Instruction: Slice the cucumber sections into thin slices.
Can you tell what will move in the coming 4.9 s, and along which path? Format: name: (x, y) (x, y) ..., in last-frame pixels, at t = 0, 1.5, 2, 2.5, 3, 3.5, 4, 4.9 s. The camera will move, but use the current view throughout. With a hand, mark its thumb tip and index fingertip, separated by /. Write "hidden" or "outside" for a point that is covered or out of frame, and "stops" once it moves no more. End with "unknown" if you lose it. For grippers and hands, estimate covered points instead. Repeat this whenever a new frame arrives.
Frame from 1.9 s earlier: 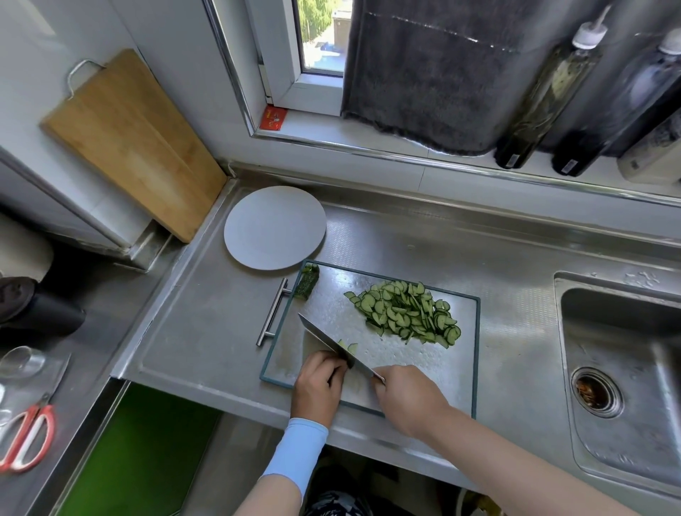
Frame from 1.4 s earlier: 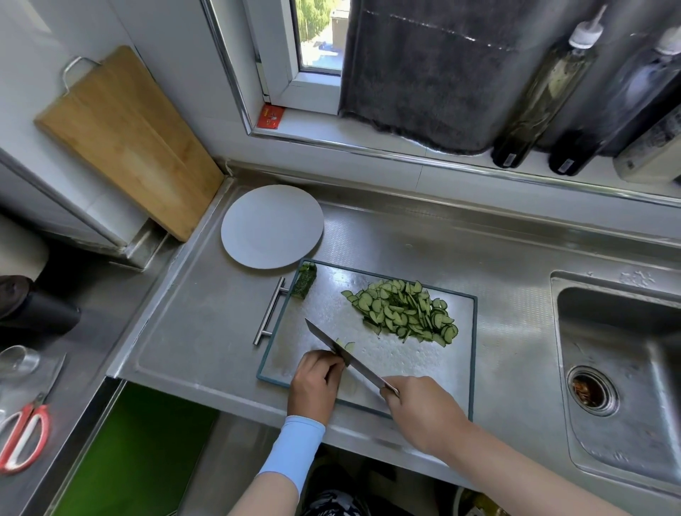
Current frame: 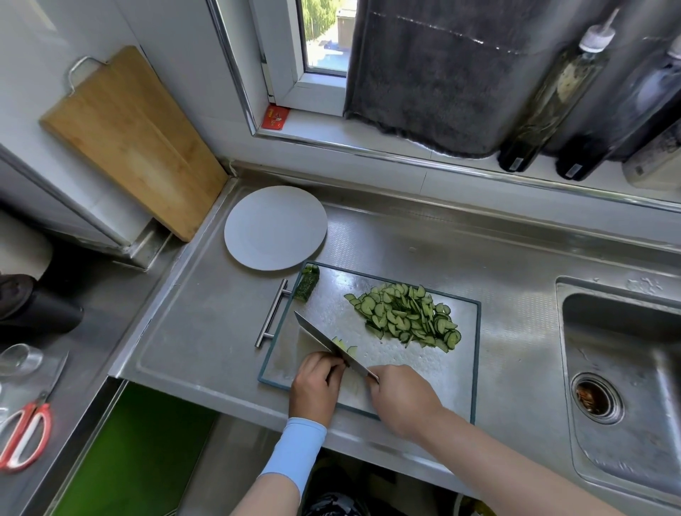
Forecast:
steel kitchen cleaver: (338, 348) (409, 346) (377, 343) (377, 327) (360, 327) (344, 326) (344, 324) (331, 335)
dark green cucumber section: (306, 285) (306, 285) (306, 285) (303, 286) (298, 305) (315, 335) (330, 342) (329, 343)
left hand: (337, 369)/(340, 364) (388, 336)/(413, 330) (283, 306)/(301, 294) (298, 303)/(306, 284) (294, 319)/(300, 312) (295, 344)/(319, 328) (324, 350)/(326, 340) (333, 345)/(335, 349)
right hand: (378, 381)/(380, 398) (439, 356)/(426, 354) (407, 365)/(404, 379) (401, 350)/(401, 369) (381, 355)/(375, 374) (366, 356)/(361, 371) (370, 352)/(365, 366) (366, 367)/(361, 367)

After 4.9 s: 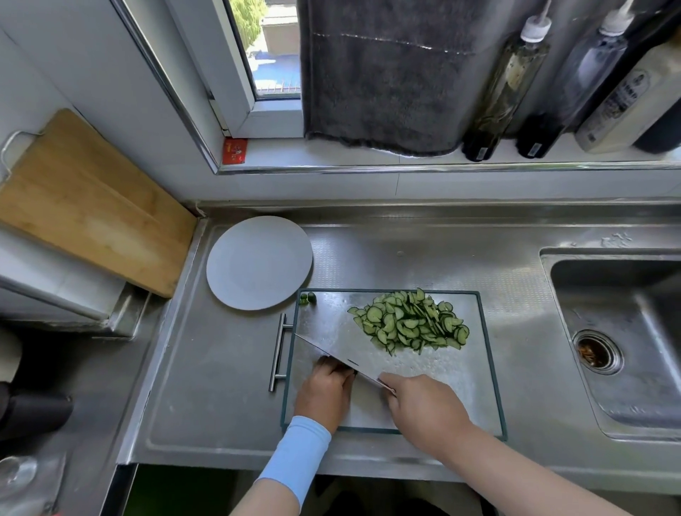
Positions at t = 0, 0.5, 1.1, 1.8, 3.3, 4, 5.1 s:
steel kitchen cleaver: (347, 364) (354, 367) (344, 355) (355, 364) (356, 374) (339, 363) (341, 366)
right hand: (391, 388)/(384, 389) (396, 389)/(388, 391) (384, 379)/(380, 388) (399, 391)/(403, 409) (401, 401)/(402, 414) (383, 388)/(384, 402) (384, 395)/(379, 401)

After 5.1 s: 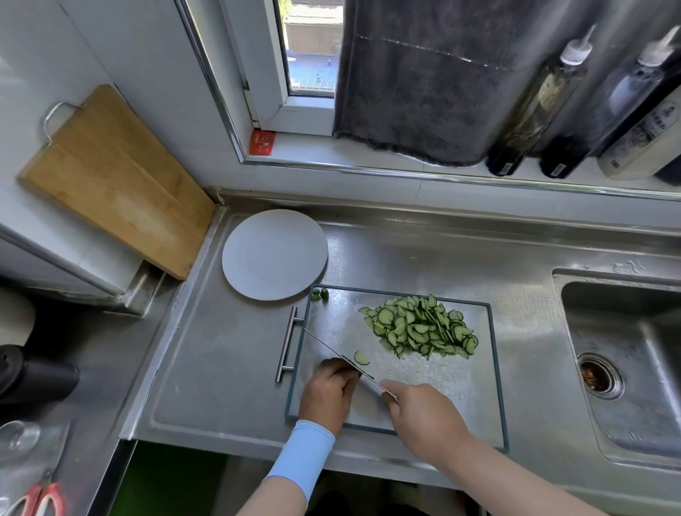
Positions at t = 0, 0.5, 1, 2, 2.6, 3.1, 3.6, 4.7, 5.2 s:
steel kitchen cleaver: (351, 363) (346, 358) (357, 370) (362, 374) (343, 361) (360, 374) (337, 356) (343, 365) (356, 375)
right hand: (392, 395)/(387, 401) (385, 385)/(381, 398) (401, 403)/(395, 412) (404, 402)/(401, 414) (378, 385)/(374, 394) (406, 404)/(404, 417) (373, 384)/(369, 395) (381, 394)/(373, 400) (400, 407)/(399, 421)

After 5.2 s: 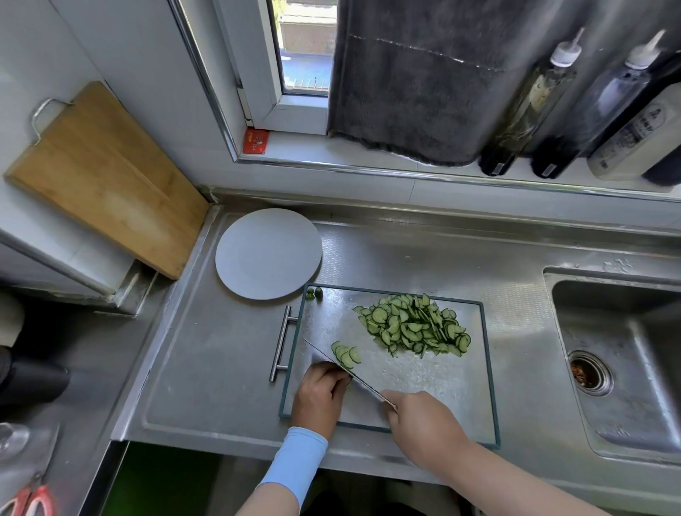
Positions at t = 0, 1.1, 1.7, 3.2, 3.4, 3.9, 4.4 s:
steel kitchen cleaver: (350, 373) (336, 365) (348, 378) (328, 364) (337, 373) stops
right hand: (393, 405)/(392, 419) (374, 392)/(370, 403) (392, 410)/(389, 417) (367, 396)/(363, 405) (381, 407)/(378, 417) stops

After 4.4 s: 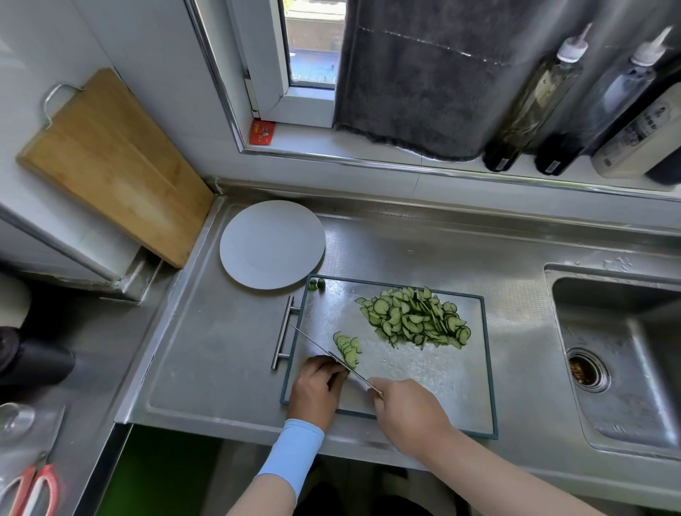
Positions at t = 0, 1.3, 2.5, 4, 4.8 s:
steel kitchen cleaver: (337, 359) (346, 369) (332, 359) (343, 373) (330, 365)
right hand: (379, 393)/(377, 404) (388, 401)/(386, 414) (373, 392)/(368, 403) (383, 403)/(383, 417) (371, 399)/(370, 409)

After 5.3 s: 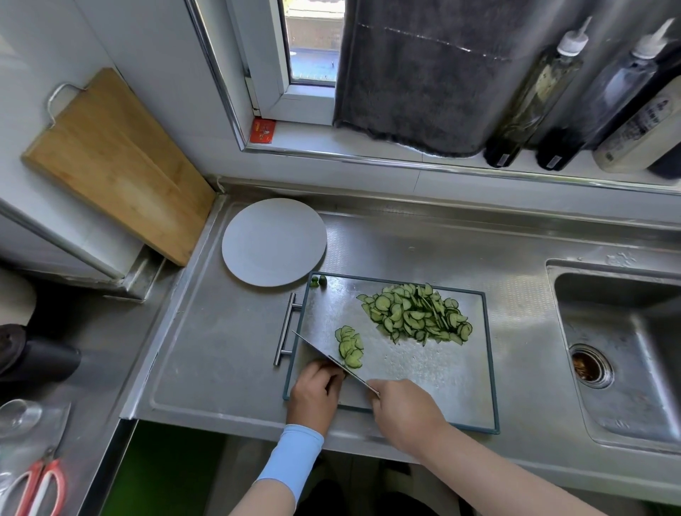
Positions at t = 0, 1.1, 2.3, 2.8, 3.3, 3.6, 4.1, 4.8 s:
right hand: (377, 394)/(375, 407) (380, 397)/(384, 418) (370, 391)/(378, 410) (384, 398)/(394, 420) (366, 391)/(371, 409) (374, 395)/(383, 417) (376, 398)/(380, 418) (377, 396)/(389, 421)

